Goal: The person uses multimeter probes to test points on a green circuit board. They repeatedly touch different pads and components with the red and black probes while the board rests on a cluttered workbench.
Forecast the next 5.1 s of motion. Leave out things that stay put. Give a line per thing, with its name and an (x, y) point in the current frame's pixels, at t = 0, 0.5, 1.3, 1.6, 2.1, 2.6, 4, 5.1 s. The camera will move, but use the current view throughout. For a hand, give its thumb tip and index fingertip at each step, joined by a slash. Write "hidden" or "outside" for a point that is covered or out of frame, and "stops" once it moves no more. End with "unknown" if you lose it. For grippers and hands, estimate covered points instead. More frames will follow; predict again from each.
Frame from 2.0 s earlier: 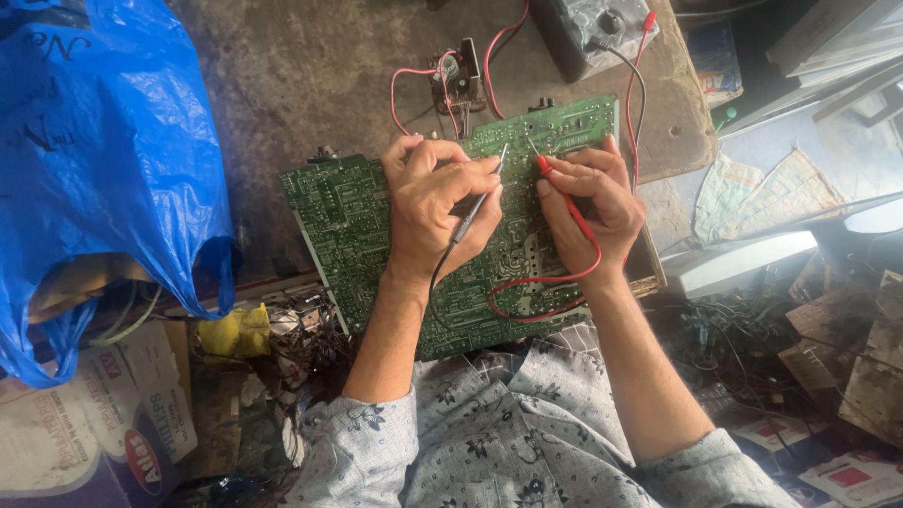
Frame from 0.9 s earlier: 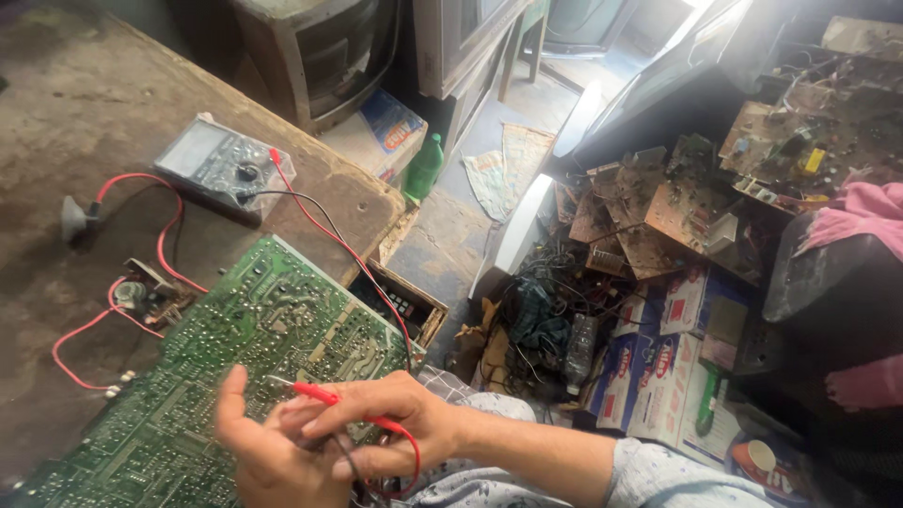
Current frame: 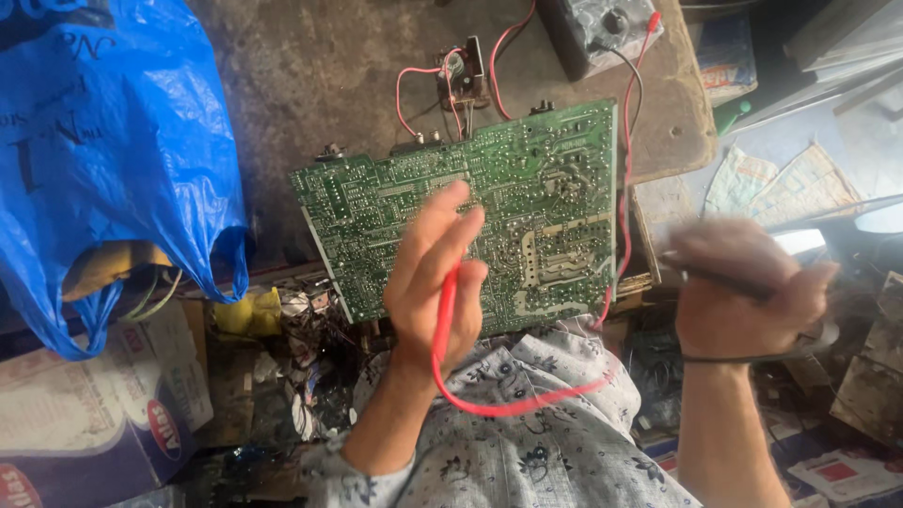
red multimeter probe: (447, 299) (468, 203) (480, 196) (481, 195) (476, 195) (483, 200) (484, 214) (463, 218)
black multimeter probe: (722, 277) (594, 167) (561, 182) (561, 185) (559, 185) (561, 190) (568, 207) (543, 213)
left hand: (485, 267)/(477, 226) (500, 178)/(479, 177) (503, 174)/(488, 180) (503, 174)/(489, 177) (502, 171)/(486, 178) (506, 179)/(493, 182) (508, 192)/(495, 192) (487, 200)/(479, 194)
right hand: (793, 274)/(683, 261) (586, 180)/(592, 171) (547, 175)/(554, 167) (545, 176)/(550, 168) (543, 176)/(548, 170) (545, 182)/(550, 175) (554, 197)/(559, 192) (527, 214)/(534, 205)

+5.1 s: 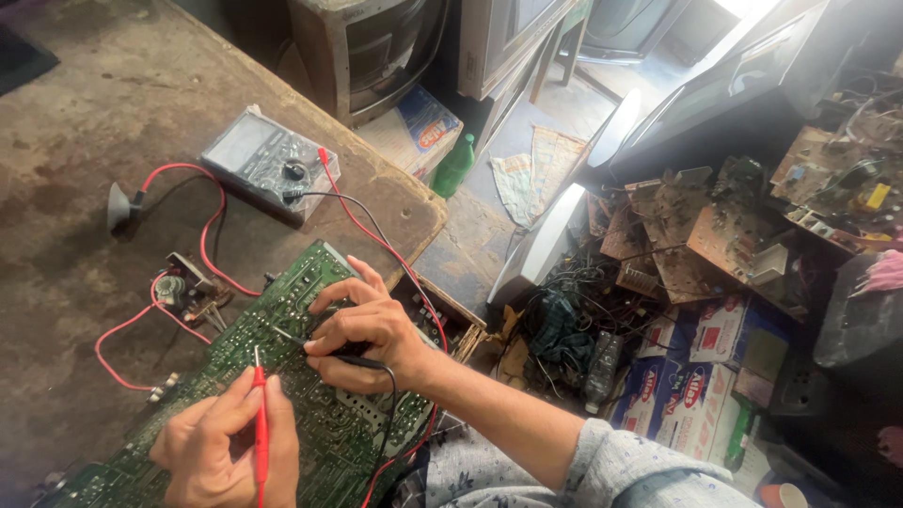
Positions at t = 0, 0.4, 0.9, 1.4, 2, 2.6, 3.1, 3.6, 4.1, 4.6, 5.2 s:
red multimeter probe: (261, 421) (269, 414) (353, 449) (426, 469) (457, 469) outside outside outside outside outside outside
black multimeter probe: (336, 354) (359, 342) (369, 384) (433, 421) (487, 438) (404, 475) (453, 464) (452, 443) (437, 460) (448, 369) (340, 347)
left hand: (277, 382)/(259, 388) (279, 371)/(261, 382) (363, 398)/(286, 392) (411, 418)/(339, 387) (443, 450)/(419, 403) (435, 486)/(386, 443) (372, 499)/(349, 482) (394, 476)/(381, 472) (391, 491)/(383, 488) outside outside
right hand: (324, 365)/(320, 356) (335, 349)/(328, 341) (374, 414)/(355, 399) (422, 476)/(412, 440) (461, 467)/(456, 447) (416, 507)/(397, 497) (423, 496)/(415, 483) (402, 486)/(398, 477) (396, 499)/(398, 486) (428, 386)/(426, 368) (325, 350)/(315, 343)

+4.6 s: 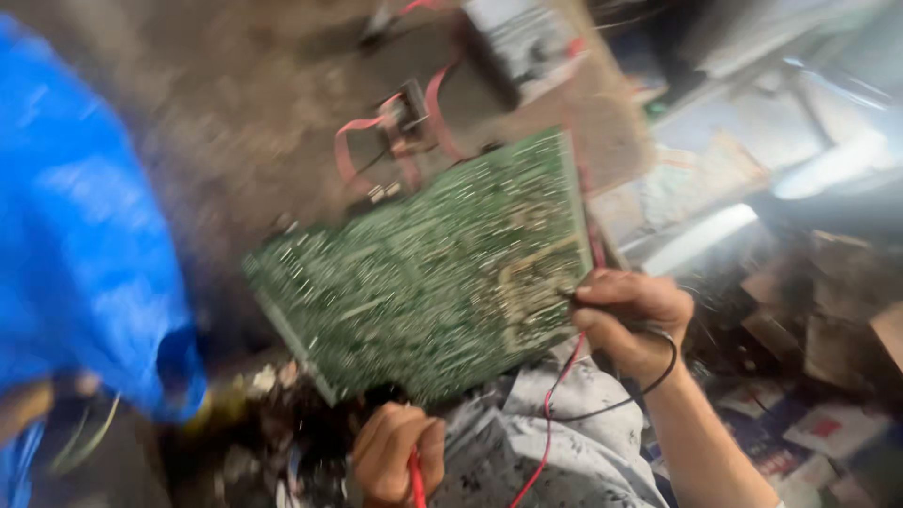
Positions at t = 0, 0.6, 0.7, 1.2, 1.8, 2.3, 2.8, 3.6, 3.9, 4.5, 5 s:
red multimeter probe: (416, 477) (414, 447) (415, 447) (417, 445) (416, 444) (417, 445) (417, 446) (415, 448) (414, 444) (459, 463) (403, 484)
black multimeter probe: (607, 310) (520, 240) (514, 230) (513, 261) (506, 276) (517, 229) (526, 254) (548, 263) (511, 302) (666, 314) (621, 298)
left hand: (434, 414)/(425, 420) (427, 395)/(420, 412) (427, 391)/(421, 411) (429, 390)/(421, 411) (428, 391)/(420, 413) (429, 391)/(420, 413) (429, 393)/(420, 413) (426, 392)/(419, 413) (425, 393)/(418, 412) (484, 459)/(471, 434) (463, 413)/(470, 388)
right hand: (577, 316)/(585, 300) (503, 237)/(503, 226) (499, 230)/(501, 217) (498, 237)/(501, 240) (497, 257)/(501, 258) (494, 220)/(500, 219) (504, 249)/(510, 251) (527, 248)/(536, 248) (495, 288)/(501, 288) (648, 280)/(655, 278) (760, 303)/(783, 288)

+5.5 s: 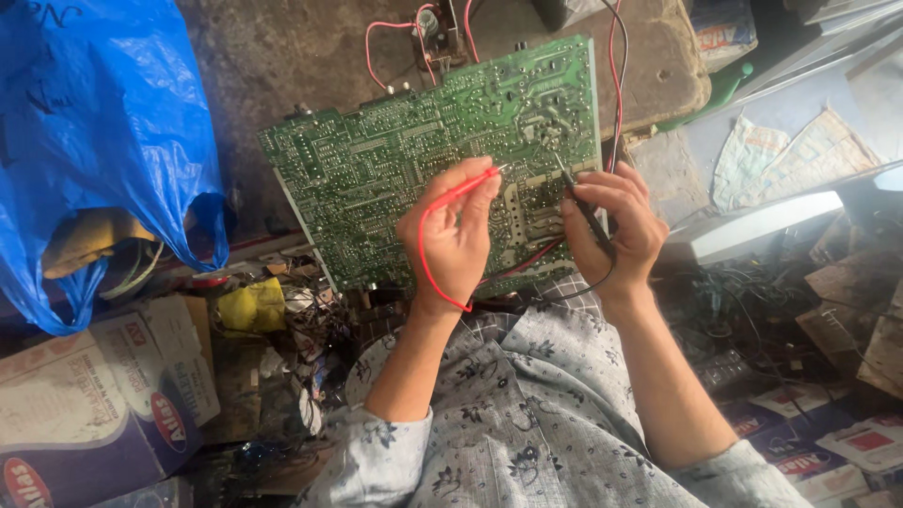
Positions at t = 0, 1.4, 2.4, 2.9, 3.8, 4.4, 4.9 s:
red multimeter probe: (466, 186) hidden (448, 132) (465, 154) (472, 149) (473, 149) (471, 122)
black multimeter probe: (587, 214) (577, 202) (577, 177) (581, 206) (569, 191) (566, 199) (566, 198)
right hand: (572, 201)/(584, 192) (561, 190)/(570, 189) (559, 162)/(570, 160) (558, 180)/(572, 188) (545, 175)/(560, 180) (541, 182)/(554, 184) (544, 185)/(557, 186)

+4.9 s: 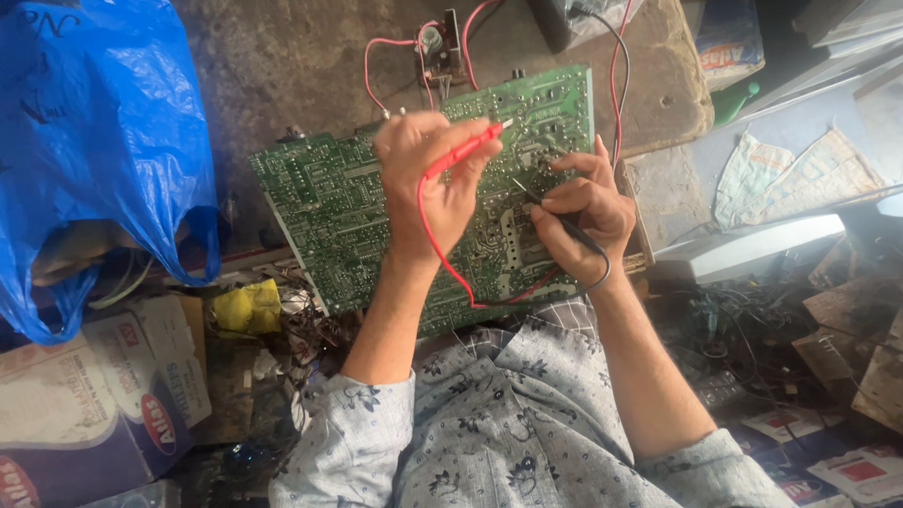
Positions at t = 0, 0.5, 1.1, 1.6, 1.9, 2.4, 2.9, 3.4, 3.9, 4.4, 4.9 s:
red multimeter probe: (467, 147) (480, 127) (477, 127) (477, 127) (477, 127) (479, 128) (469, 119) stops
left hand: (506, 148)/(486, 125) (517, 143)/(492, 143) (510, 140)/(491, 141) (509, 140)/(490, 133) (510, 140)/(491, 133) (509, 139)/(485, 112) (503, 133)/(487, 127) (504, 133)/(486, 121) (506, 135)/(487, 132) (505, 132)/(480, 105) (502, 134)/(472, 90)

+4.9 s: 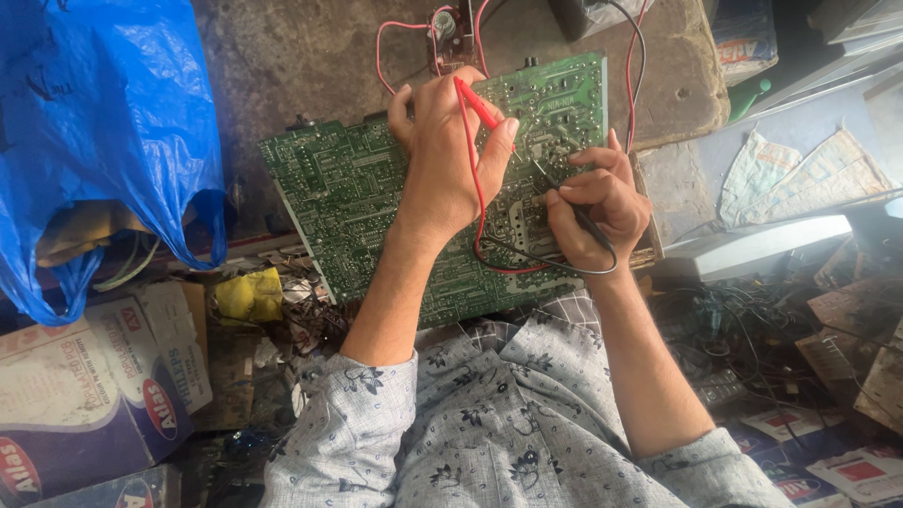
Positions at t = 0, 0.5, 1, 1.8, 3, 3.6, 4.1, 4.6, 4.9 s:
red multimeter probe: (481, 110) (484, 110) (485, 110) (491, 110) (495, 123) (482, 113) (471, 114) (468, 130) (465, 155)
black multimeter probe: (578, 212) (571, 211) (571, 212) (570, 213) (569, 212) (584, 213) (578, 203) (579, 193) (580, 185)
left hand: (515, 124)/(486, 77) (516, 127)/(499, 106) (518, 129)/(504, 114) (526, 127)/(502, 134) (530, 136)/(510, 126) (516, 122)/(498, 103) (509, 112)/(487, 90) (503, 122)/(485, 106) (501, 143)/(488, 135)
right hand: (556, 192)/(571, 199) (549, 194)/(563, 200) (549, 194)/(560, 199) (548, 197)/(561, 202) (548, 197)/(564, 204) (562, 185)/(577, 193) (553, 182)/(562, 180) (558, 178)/(573, 174) (563, 172)/(576, 164)

